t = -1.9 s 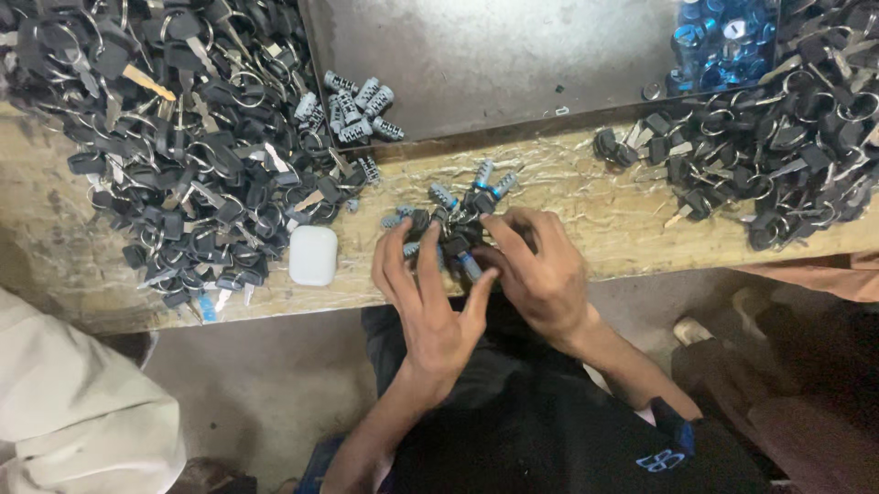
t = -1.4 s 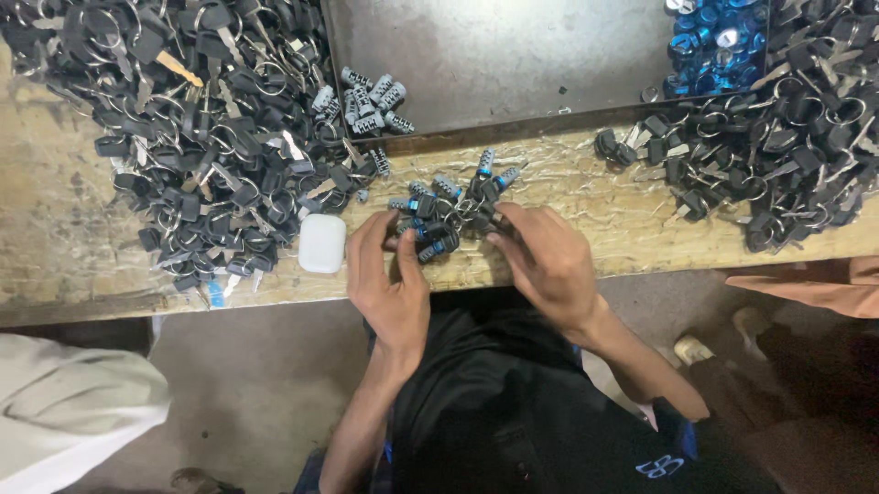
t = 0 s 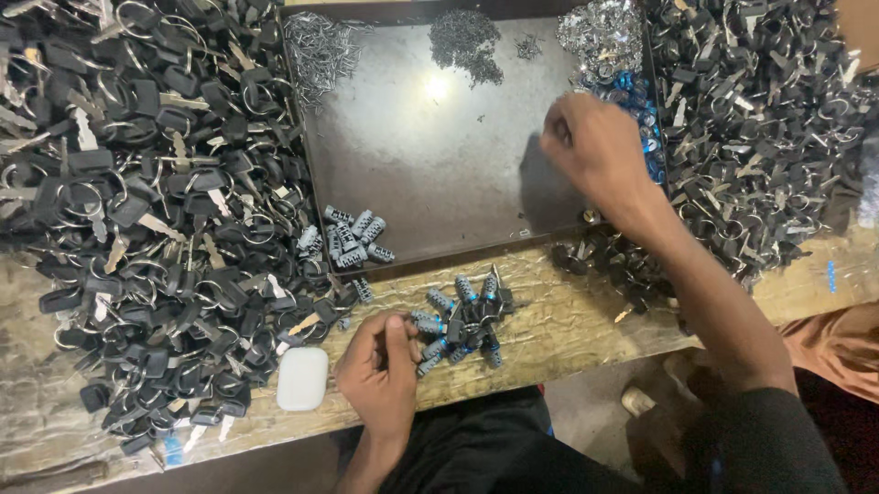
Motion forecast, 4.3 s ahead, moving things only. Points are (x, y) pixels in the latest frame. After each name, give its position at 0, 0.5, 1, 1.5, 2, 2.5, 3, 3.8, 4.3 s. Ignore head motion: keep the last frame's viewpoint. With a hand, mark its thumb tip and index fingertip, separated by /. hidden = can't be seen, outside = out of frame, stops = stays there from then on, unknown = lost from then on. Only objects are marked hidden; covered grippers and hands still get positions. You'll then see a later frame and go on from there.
left hand: (400, 321)/(406, 316) (415, 334)/(432, 338) (416, 335)/(417, 327) (409, 334)/(411, 329) (465, 350)/(466, 349) (458, 358)/(455, 355) (451, 361)/(452, 358) (409, 357)/(409, 350) (396, 339)/(398, 338)
right hand: (544, 140)/(549, 134) (473, 282)/(462, 271) (487, 79)/(483, 70) (489, 103)/(494, 97) (483, 349)/(486, 337) (476, 358)/(481, 348) (473, 357)/(480, 336) (577, 87)/(570, 78) (564, 83)/(557, 74)

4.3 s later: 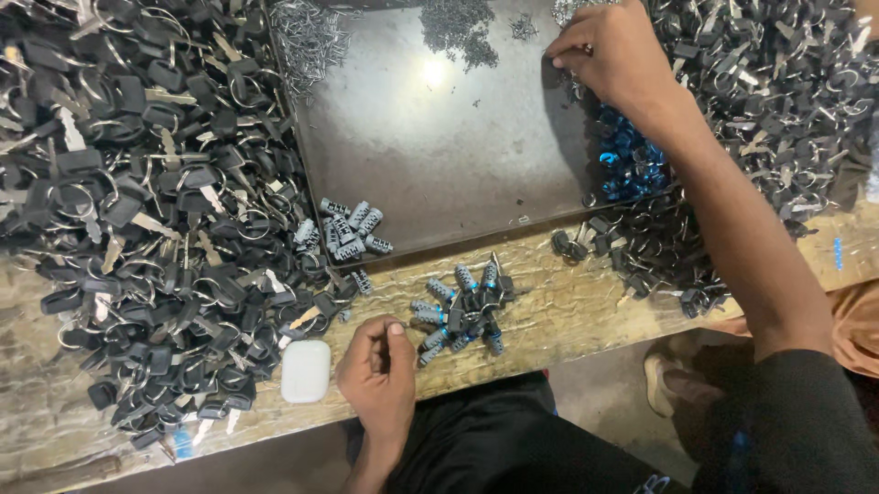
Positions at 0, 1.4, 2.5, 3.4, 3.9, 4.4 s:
grey lock cylinder: hidden hidden hidden (464, 198) (487, 330) (470, 347)
left hand: (399, 328)/(400, 327) (457, 344)/(465, 340) (458, 336)/(467, 330) (438, 319)/(435, 323) (451, 343)/(468, 351) (454, 348)/(458, 351)
right hand: (563, 60)/(555, 51) (471, 347)/(480, 346) (461, 341)/(454, 321) (462, 208)/(440, 185) (491, 333)/(492, 311) (478, 352)/(477, 329)

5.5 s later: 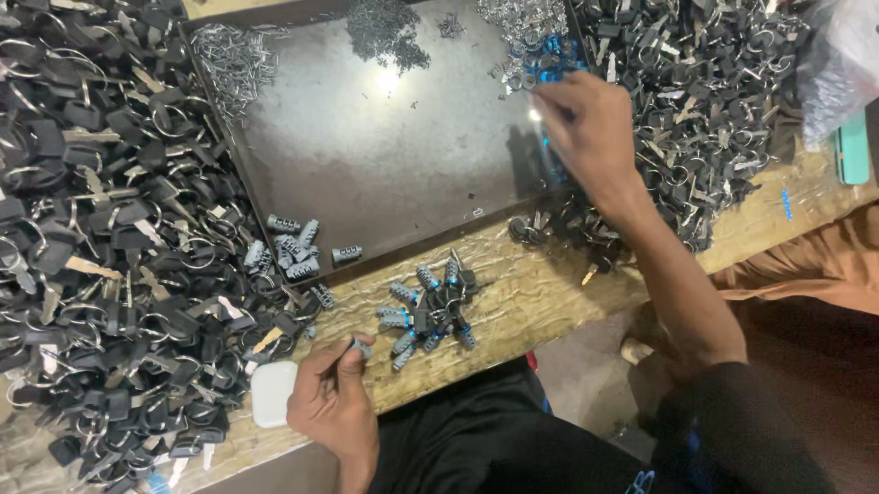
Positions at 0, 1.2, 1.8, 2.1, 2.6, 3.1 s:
bunch of black keys with blue-capped lock cylinders: (434, 310) (434, 310) (434, 310) (434, 310) (430, 313) (416, 314)
grey lock cylinder: (360, 349) (395, 364) (459, 408) (444, 376) (394, 333) (393, 330)
small blue lock cap: hidden (475, 265) (453, 336) (443, 370) (396, 328) (398, 326)
left hand: (354, 346)/(347, 340) (391, 361)/(384, 353) (451, 388)/(446, 375) (442, 366)/(450, 353) (400, 326)/(392, 313) (405, 328)/(404, 316)
right hand: (532, 105)/(532, 95) (497, 264)/(487, 253) (464, 424)/(460, 377) (468, 378)/(460, 366) (461, 304)/(467, 290) (446, 312)/(436, 306)

